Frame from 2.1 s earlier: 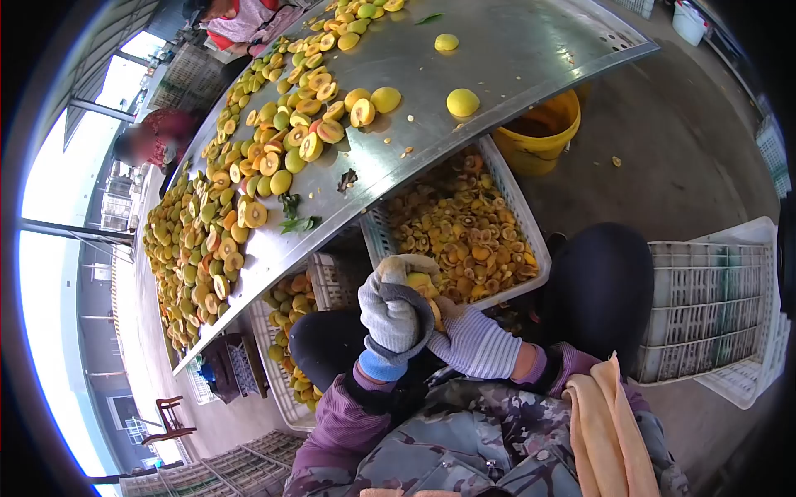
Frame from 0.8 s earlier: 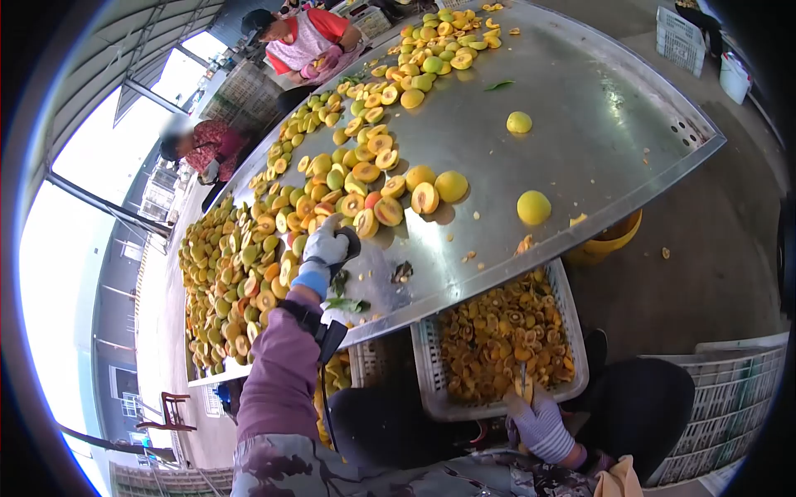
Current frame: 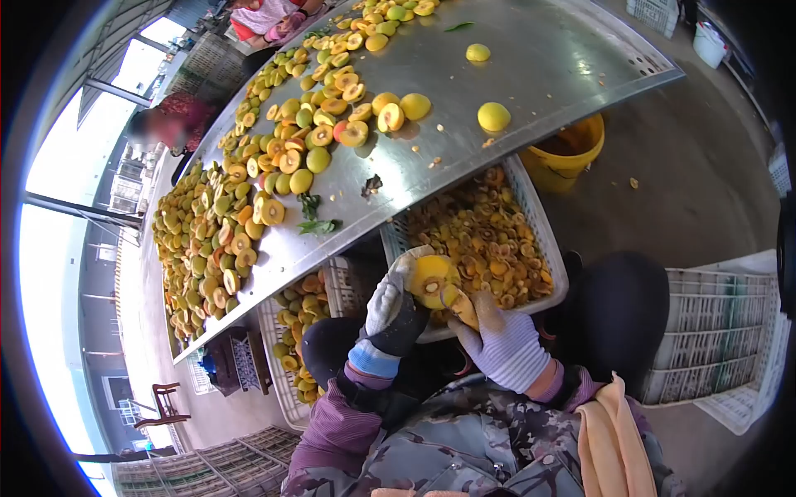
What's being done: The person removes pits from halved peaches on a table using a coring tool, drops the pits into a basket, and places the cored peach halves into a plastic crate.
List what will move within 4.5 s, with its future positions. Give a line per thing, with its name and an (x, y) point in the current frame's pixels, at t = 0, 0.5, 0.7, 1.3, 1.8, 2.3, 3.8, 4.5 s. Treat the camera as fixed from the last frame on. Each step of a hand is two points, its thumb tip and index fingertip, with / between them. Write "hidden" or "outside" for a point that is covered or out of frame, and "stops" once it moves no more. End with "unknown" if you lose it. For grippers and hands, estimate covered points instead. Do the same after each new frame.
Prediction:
wooden-handled coring tool: (461, 306) (456, 319) (454, 325) (462, 344) (465, 319) (522, 283) (467, 317) (475, 305)
yellow peach half: (432, 281) (439, 308) (442, 308) (471, 316) hidden hidden hidden hidden
yellow peach half: (494, 117) (494, 117) (494, 117) (494, 117) (494, 117) (494, 117) (455, 298) (452, 290)
left hand: (393, 268)/(430, 254) (395, 288)/(436, 276) (398, 290)/(439, 280) (459, 286)/(475, 297) (302, 295)/(301, 288) (450, 129)/(447, 101) (427, 289)/(462, 273) (436, 272)/(449, 249)
right hand: (454, 325)/(476, 303) (452, 342)/(470, 318) (449, 347)/(459, 327) (435, 354)/(443, 361) (450, 316)/(453, 331) (509, 291)/(511, 299) (458, 338)/(469, 312) (468, 325)/(485, 299)

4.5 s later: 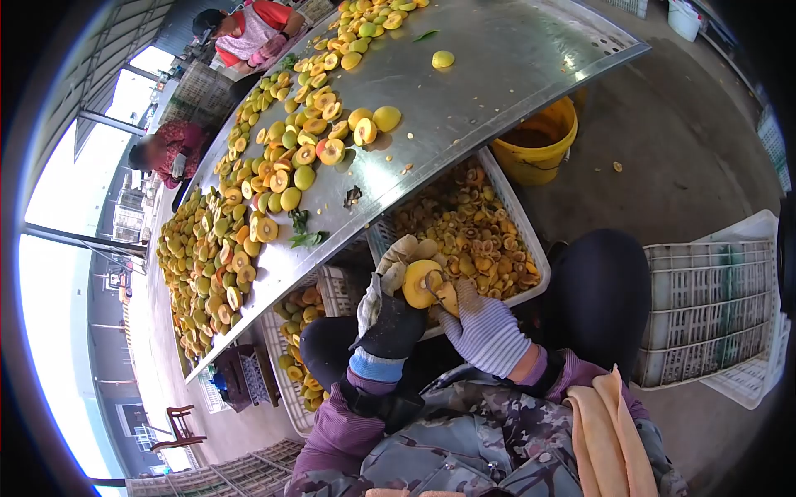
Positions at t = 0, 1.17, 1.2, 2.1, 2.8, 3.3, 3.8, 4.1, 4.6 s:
wooden-handled coring tool: (446, 296) (427, 329) (425, 329) (474, 266) (402, 298) (417, 327) (408, 336) (410, 344) (405, 342)
yellow peach half: (422, 283) (428, 302) (424, 301) hidden hidden hidden hidden hidden hidden
yellow peach half: hidden hidden hidden hidden (332, 274) (381, 325) (375, 330) (376, 333) (394, 320)
left hand: (400, 266)/(413, 245) (387, 278)/(435, 298) (377, 275)/(431, 296) (235, 251)/(232, 240) (308, 274)/(330, 252) (342, 326)/(390, 290) (330, 319)/(380, 304) (348, 323)/(378, 310) (372, 288)/(398, 300)
right hand: (441, 316)/(457, 289) (422, 342)/(433, 359) (424, 341)/(434, 359) (462, 277)/(464, 278) (398, 312)/(404, 292) (420, 343)/(427, 320) (407, 353)/(420, 331) (404, 363)/(413, 338) (391, 364)/(395, 364)

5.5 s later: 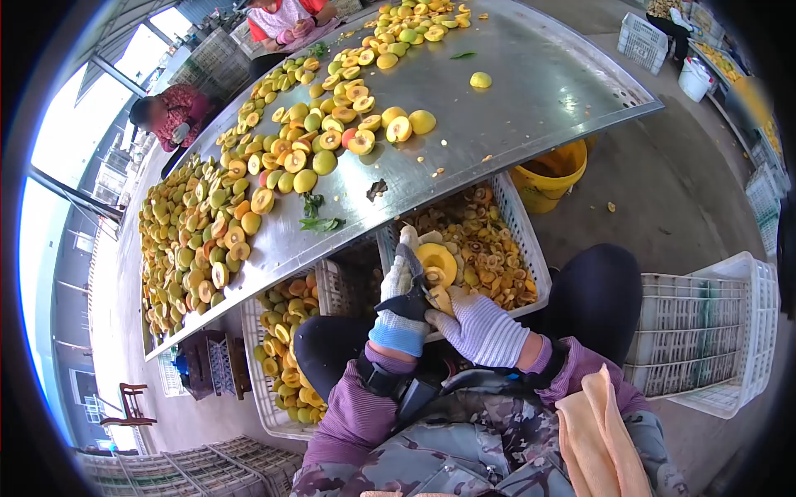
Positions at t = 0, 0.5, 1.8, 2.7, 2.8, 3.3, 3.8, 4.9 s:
wooden-handled coring tool: (440, 298) (465, 283) (439, 276) (453, 312) (452, 317) (465, 304) (468, 285) (426, 310)
yellow peach half: (434, 266) (302, 287) hidden hidden hidden hidden hidden hidden
yellow-green peach half: (305, 181) (305, 181) (386, 244) (443, 276) (445, 281) (285, 314) hidden hidden
yellow-green peach half: (323, 163) (323, 163) (323, 163) (323, 163) (323, 163) (323, 163) (325, 156) (397, 300)
left hand: (399, 236)/(434, 243) (291, 282)/(290, 268) (353, 222)/(395, 224) (457, 273)/(454, 271) (455, 281)/(456, 278) (288, 313)/(275, 306) (326, 156)/(313, 152) (380, 298)/(401, 269)
right hand: (429, 317)/(443, 306) (483, 288)/(486, 280) (436, 290)/(451, 272) (438, 329)/(434, 329) (438, 335)/(437, 338) (453, 297)/(456, 309) (462, 296)/(481, 285) (425, 324)/(436, 302)

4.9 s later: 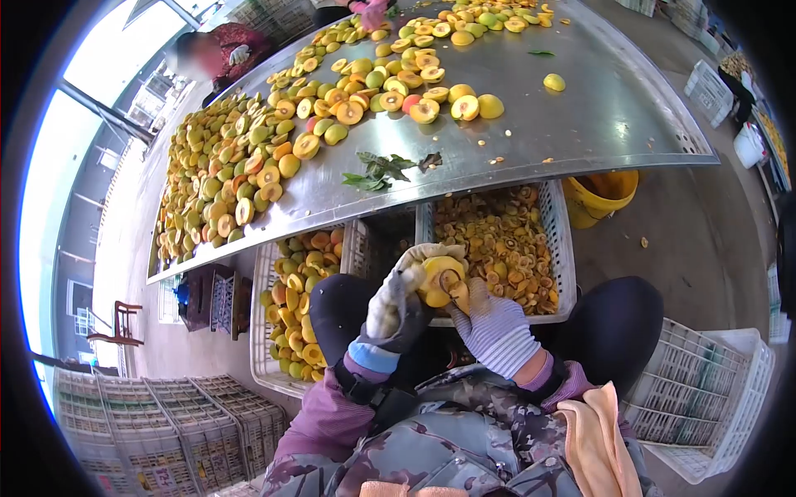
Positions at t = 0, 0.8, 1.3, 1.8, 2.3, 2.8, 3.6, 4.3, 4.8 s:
wooden-handled coring tool: (460, 296) (465, 318) (499, 285) (505, 287) (513, 269) (507, 277) (487, 302) (493, 317) (495, 309)
yellow-green peach half: (440, 280) (467, 285) (330, 249) hidden hidden hidden hidden hidden hidden
yellow peach half: (424, 111) (424, 111) (424, 111) (424, 111) (443, 133) (494, 251) (490, 275) (509, 284) (501, 275)
left hand: (426, 274)/(450, 248) (455, 259)/(473, 275) (320, 243)/(332, 232) (376, 125)/(374, 105) (453, 140)/(450, 128) (490, 244)/(493, 232) (473, 247)/(498, 255) (528, 291)/(514, 291) (473, 231)/(516, 256)
right hand: (456, 310)/(472, 291) (447, 328)/(452, 339) (495, 296)/(509, 285) (500, 300)/(515, 290) (504, 278)/(522, 271) (502, 293)/(522, 279) (479, 316)/(486, 296) (469, 337)/(472, 340) (483, 326)/(486, 347)

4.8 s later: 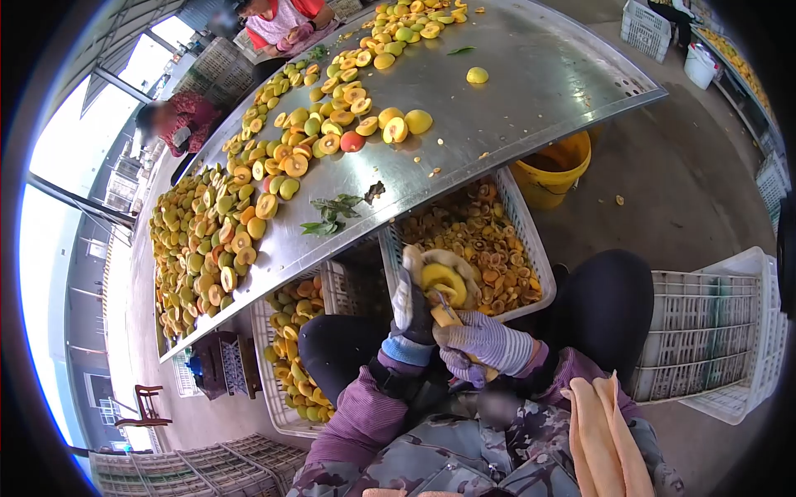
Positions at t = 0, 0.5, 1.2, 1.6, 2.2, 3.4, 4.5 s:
wooden-handled coring tool: (446, 318) (481, 291) (513, 263) (473, 284) (458, 299) (455, 321) (470, 289)
yellow peach half: (394, 130) (394, 130) (395, 161) (414, 239) (437, 283) (455, 290) hidden
left hand: (401, 253)/(453, 263) (246, 284)/(232, 268) (391, 157)/(380, 146) (397, 215)/(422, 218) (428, 266)/(433, 254) (459, 270)/(469, 282) (253, 273)/(244, 264)
right hand: (438, 336)/(449, 355) (468, 295)/(470, 306) (497, 275)/(503, 272) (463, 296)/(484, 279) (455, 317)/(469, 285) (433, 329)/(438, 325) (473, 301)/(484, 287)

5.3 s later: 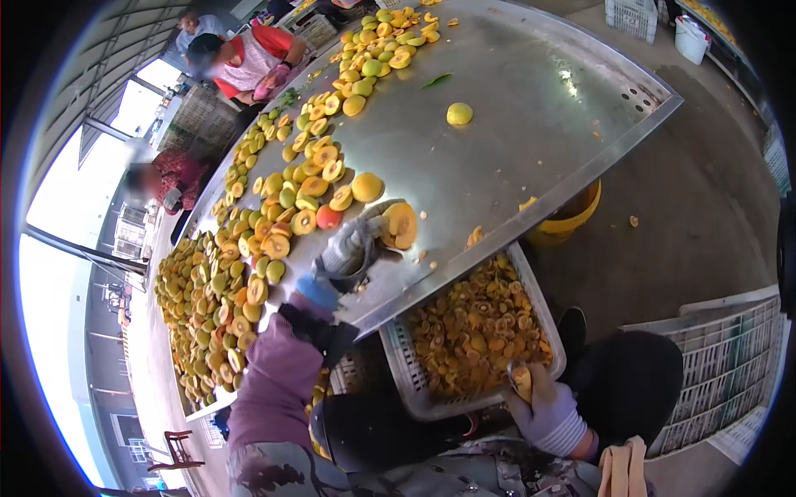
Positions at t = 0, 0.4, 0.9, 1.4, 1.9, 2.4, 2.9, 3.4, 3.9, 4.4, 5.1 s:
wooden-handled coring tool: (522, 381) (464, 418) (453, 426) (458, 446) (451, 455) (453, 460) (455, 465) outside (453, 493) (443, 481) (446, 463)
yellow peach half: (399, 225) (430, 401) (425, 449) (450, 465) (441, 449) (442, 445) (452, 440) outside (450, 496) (431, 480) (417, 450)
left hand: (376, 217)/(398, 207) (417, 398)/(440, 364) (390, 452)/(431, 409) (411, 467)/(451, 424) (452, 440)/(456, 428) (437, 436)/(447, 424) (457, 441)/(455, 431) outside/(459, 473) (402, 494)/(444, 453) (411, 476)/(460, 451) (425, 448)/(438, 436)
right hand: (507, 397)/(523, 369) (457, 432)/(478, 410) (452, 440)/(466, 410) (445, 468)/(443, 447) (431, 472)/(448, 481) (445, 459)/(438, 448) (435, 479)/(440, 476) outside outside (432, 489)/outside (425, 481)/(423, 466)

